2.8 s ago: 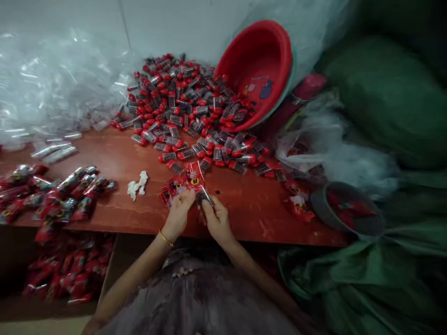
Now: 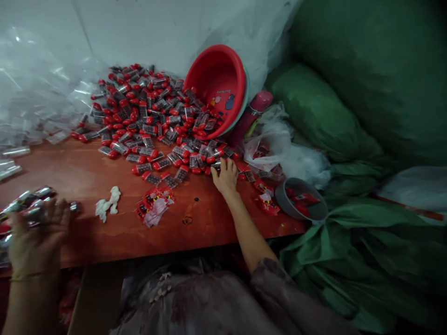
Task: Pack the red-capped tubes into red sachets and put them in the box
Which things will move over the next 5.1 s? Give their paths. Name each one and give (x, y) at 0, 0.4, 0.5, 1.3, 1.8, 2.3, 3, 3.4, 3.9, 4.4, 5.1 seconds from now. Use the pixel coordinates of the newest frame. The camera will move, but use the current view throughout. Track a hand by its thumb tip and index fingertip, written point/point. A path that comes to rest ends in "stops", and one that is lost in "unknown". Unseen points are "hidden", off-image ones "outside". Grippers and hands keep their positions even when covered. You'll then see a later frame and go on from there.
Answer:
red sachet with tube inside: (68, 208) (70, 219) stops
red-capped tube: (217, 167) (202, 180) (200, 183) (198, 190) (200, 189) (190, 219) (181, 214) (174, 211) hidden hidden hidden
red printed sachet: (161, 200) (161, 200) (160, 205) (166, 197) (165, 198) (171, 205) (170, 204) (165, 200) (163, 204) (126, 199) (68, 192)
red-capped tube: hidden hidden hidden hidden hidden hidden hidden (200, 177) (200, 177) (200, 179) (192, 205)
left hand: (25, 214)/(56, 203) (125, 197)/(125, 193) (153, 200)/(151, 194) (166, 199)/(164, 196) (166, 196)/(160, 204) (170, 200)/(169, 206) (182, 209)/(176, 206) (177, 205)/(174, 206) (174, 209)/(175, 216) (47, 195)/(71, 193) (163, 201)/(163, 194)
right hand: (212, 169)/(218, 161) (197, 191)/(200, 179) (195, 194)/(199, 182) (173, 197)/(174, 208) (193, 196)/(198, 186) (199, 216)/(191, 217) (193, 212)/(187, 212) (185, 212)/(183, 212) (172, 212)/(180, 215) (198, 184)/(200, 173) (185, 211)/(184, 203)

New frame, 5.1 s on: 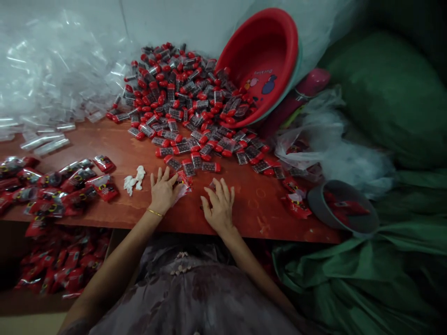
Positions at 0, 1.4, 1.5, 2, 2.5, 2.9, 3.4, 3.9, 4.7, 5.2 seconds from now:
red-capped tube: (214, 191) (222, 187) (222, 187) (222, 187) (219, 194) (221, 200) (208, 208) (209, 202) (202, 195) (203, 192)
red printed sachet: (182, 184) (193, 181) (191, 182) (194, 184) (193, 188) (194, 188) (193, 188) (194, 184) (203, 192) (196, 182)
left hand: (183, 184)/(184, 177) (197, 185)/(195, 184) (197, 186)/(195, 188) (194, 185)/(190, 186) (192, 185)/(188, 188) (193, 185)/(188, 189) (193, 186)/(188, 191) (204, 190)/(195, 187) (207, 200)/(205, 192) (201, 190)/(203, 198)
right hand: (204, 196)/(204, 189) (202, 183)/(201, 185) (201, 184)/(199, 186) (206, 184)/(198, 187) (227, 195)/(216, 188) (219, 206)/(216, 194) (208, 214)/(204, 199) (206, 206)/(205, 193) (211, 176)/(208, 183) (210, 198)/(206, 210)

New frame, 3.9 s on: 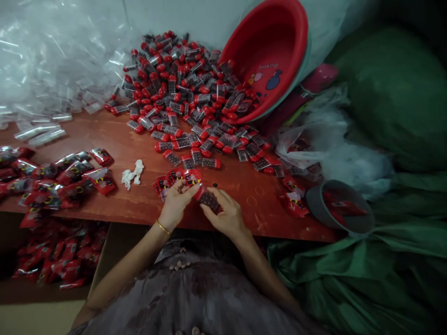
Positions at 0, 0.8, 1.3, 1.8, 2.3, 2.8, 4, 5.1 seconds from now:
red-capped tube: (207, 198) (200, 191) (202, 188) hidden hidden hidden hidden hidden
red printed sachet: (193, 181) (201, 188) (194, 178) (192, 179) (191, 177) (200, 175) (223, 189) (69, 160)
left hand: (203, 186)/(194, 183) (205, 196)/(204, 188) (199, 186)/(201, 194) (203, 187)/(207, 188) (201, 185)/(202, 188) (213, 185)/(213, 191) (222, 197)/(223, 191) (62, 159)/(78, 158)
right hand: (204, 203)/(204, 190) (211, 173)/(207, 180) (209, 195)/(204, 206) (204, 196)/(201, 211) (203, 196)/(203, 208) (213, 196)/(207, 209) (226, 194)/(223, 195) (217, 181)/(211, 173)

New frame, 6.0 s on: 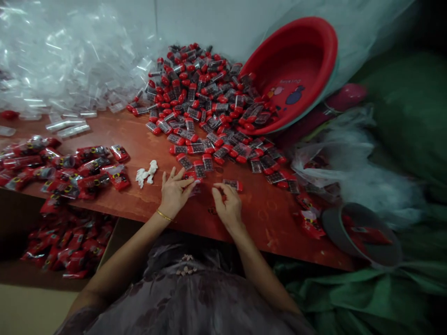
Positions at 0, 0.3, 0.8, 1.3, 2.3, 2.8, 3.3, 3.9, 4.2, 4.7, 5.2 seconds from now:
red-capped tube: (233, 186) (233, 186) (233, 186) (233, 186) (235, 191) (230, 209) (235, 202) (226, 205) (225, 203) (225, 198) (217, 196)
red printed sachet: (192, 183) (199, 176) (215, 171) (211, 178) (204, 182) (211, 190) (209, 189) (208, 189) (211, 189) (209, 187) (206, 187)
left hand: (194, 183)/(195, 179) (196, 183)/(193, 171) (197, 183)/(195, 176) (209, 181)/(206, 184) (206, 180)/(200, 184) (217, 187)/(210, 193) (211, 182)/(207, 190) (214, 185)/(207, 190) (221, 193)/(215, 191) (225, 193)/(219, 192) (217, 188)/(208, 200)
right hand: (215, 188)/(213, 185) (204, 179)/(201, 185) (217, 177)/(216, 191) (213, 184)/(210, 193) (234, 195)/(237, 192) (228, 214)/(228, 217) (238, 209)/(232, 197) (232, 213)/(223, 200) (227, 211)/(222, 197) (224, 207)/(227, 191) (219, 200)/(218, 199)

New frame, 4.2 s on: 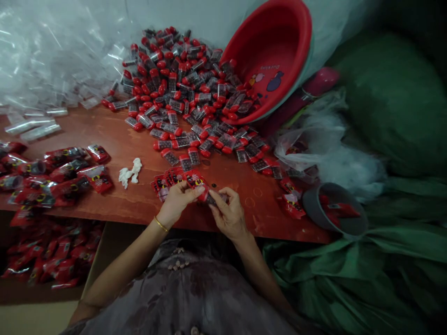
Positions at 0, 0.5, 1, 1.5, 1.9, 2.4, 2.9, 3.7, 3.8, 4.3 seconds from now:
red-capped tube: (210, 196) (209, 192) (201, 190) hidden hidden hidden hidden hidden hidden hidden
red printed sachet: (196, 183) (194, 182) (190, 182) (170, 180) (160, 181) (145, 169) (70, 152) stops
red printed sachet: hidden hidden hidden hidden hidden hidden (188, 184) (186, 177) (186, 174) (186, 183)
red-capped tube: hidden hidden hidden hidden hidden hidden (209, 170) (219, 167) stops
left hand: (205, 187)/(200, 185) (209, 187)/(204, 186) (200, 183)/(194, 195) (182, 179)/(185, 184) (172, 175)/(177, 178) (151, 163)/(155, 170) (185, 176)/(185, 167) (183, 179)/(186, 170) (185, 178)/(182, 165) (188, 180)/(186, 182)
right hand: (213, 204)/(208, 191) (210, 200)/(213, 184) (204, 194)/(204, 193) (181, 189)/(183, 191) (174, 192)/(177, 193) (168, 176)/(173, 180) (206, 184)/(202, 173) (189, 180)/(187, 179) (190, 177)/(187, 185) (191, 182)/(193, 193)

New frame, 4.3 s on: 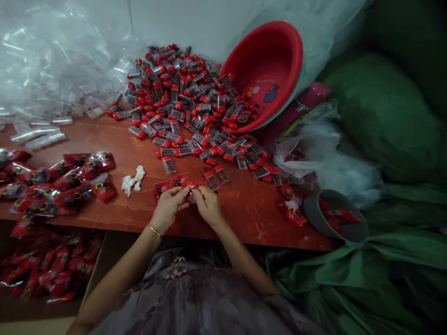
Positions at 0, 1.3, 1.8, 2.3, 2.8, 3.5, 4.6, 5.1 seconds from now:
red-capped tube: (212, 180) (209, 216) (206, 208) (205, 203) (195, 202) hidden hidden hidden
red printed sachet: (190, 191) (198, 197) (197, 192) (195, 194) (185, 192) (99, 164) stops
red printed sachet: hidden hidden hidden (203, 192) (203, 192) (203, 192) (199, 192) (190, 185)
left hand: (192, 189)/(189, 190) (195, 190)/(193, 192) (205, 198)/(198, 192) (207, 201)/(195, 202) (197, 194)/(192, 196) (142, 163)/(142, 160) (200, 188)/(198, 188) (189, 178)/(188, 183)
right hand: (194, 190)/(196, 201) (213, 212)/(206, 216) (210, 206)/(205, 208) (210, 203)/(205, 205) (201, 205)/(201, 204) (208, 190)/(212, 179) (204, 191)/(203, 201) (223, 179)/(224, 172)

